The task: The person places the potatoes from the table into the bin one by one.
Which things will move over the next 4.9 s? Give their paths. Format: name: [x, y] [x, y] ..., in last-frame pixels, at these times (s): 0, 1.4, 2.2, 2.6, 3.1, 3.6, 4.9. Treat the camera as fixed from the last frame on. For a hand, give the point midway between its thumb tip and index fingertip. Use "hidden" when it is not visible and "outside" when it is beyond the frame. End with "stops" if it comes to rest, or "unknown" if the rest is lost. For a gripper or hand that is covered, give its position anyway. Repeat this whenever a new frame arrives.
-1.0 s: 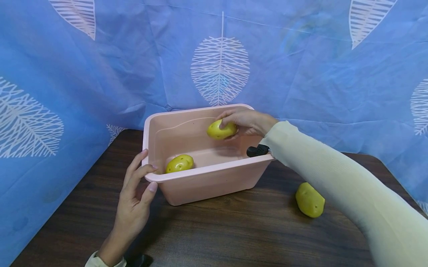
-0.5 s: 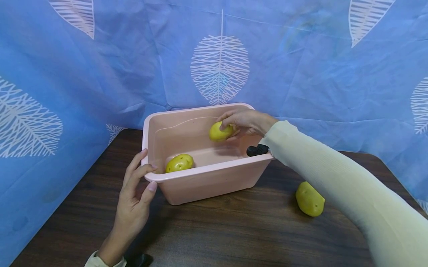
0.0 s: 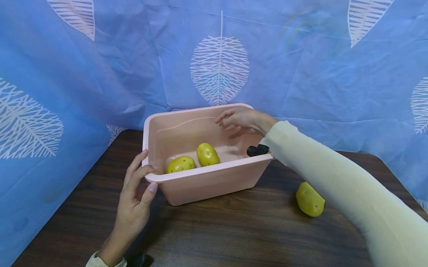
right hand: [224, 125] [228, 109] [249, 104] [263, 102] [294, 108] [319, 119] [328, 164]

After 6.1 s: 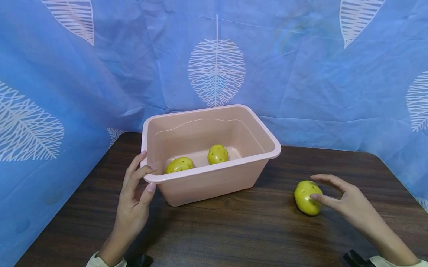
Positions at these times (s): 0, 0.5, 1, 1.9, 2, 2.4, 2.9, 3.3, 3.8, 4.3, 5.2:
yellow potato: [308, 198] [308, 198] [308, 197] [308, 196] [308, 196] [309, 193] [312, 188] [316, 180] [323, 167] [324, 159] [313, 143]
right hand: [315, 185] [308, 188] [304, 191] [305, 189] [305, 188] [307, 186] [311, 179] [315, 173] [324, 160] [323, 152] [313, 136]

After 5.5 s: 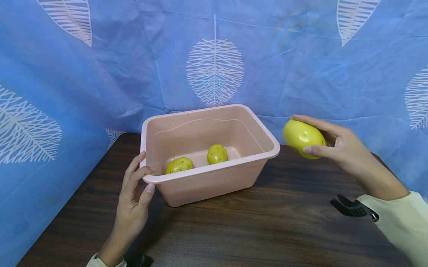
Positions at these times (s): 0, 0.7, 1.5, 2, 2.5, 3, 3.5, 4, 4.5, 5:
yellow potato: [304, 139] [282, 133] [267, 123] [256, 119] [242, 116] [224, 110] [215, 106] [204, 106] [194, 110] [184, 115]
right hand: [304, 132] [279, 126] [264, 117] [253, 113] [239, 110] [222, 104] [212, 100] [201, 100] [190, 105] [180, 111]

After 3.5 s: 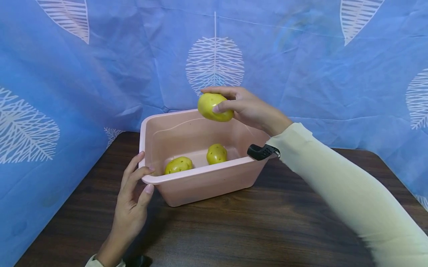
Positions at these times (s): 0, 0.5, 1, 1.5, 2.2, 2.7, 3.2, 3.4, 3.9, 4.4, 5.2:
yellow potato: [215, 107] [204, 106] [194, 110] [184, 115] [179, 127] [181, 128] [184, 136] [186, 138] [179, 145] [173, 155] [173, 155]
right hand: [212, 100] [201, 99] [190, 105] [180, 111] [175, 123] [177, 126] [181, 134] [182, 135] [189, 137] [191, 133] [191, 125]

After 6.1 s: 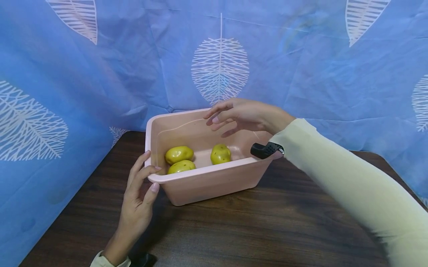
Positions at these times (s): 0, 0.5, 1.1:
right hand: [214, 120] [231, 122] [262, 134]

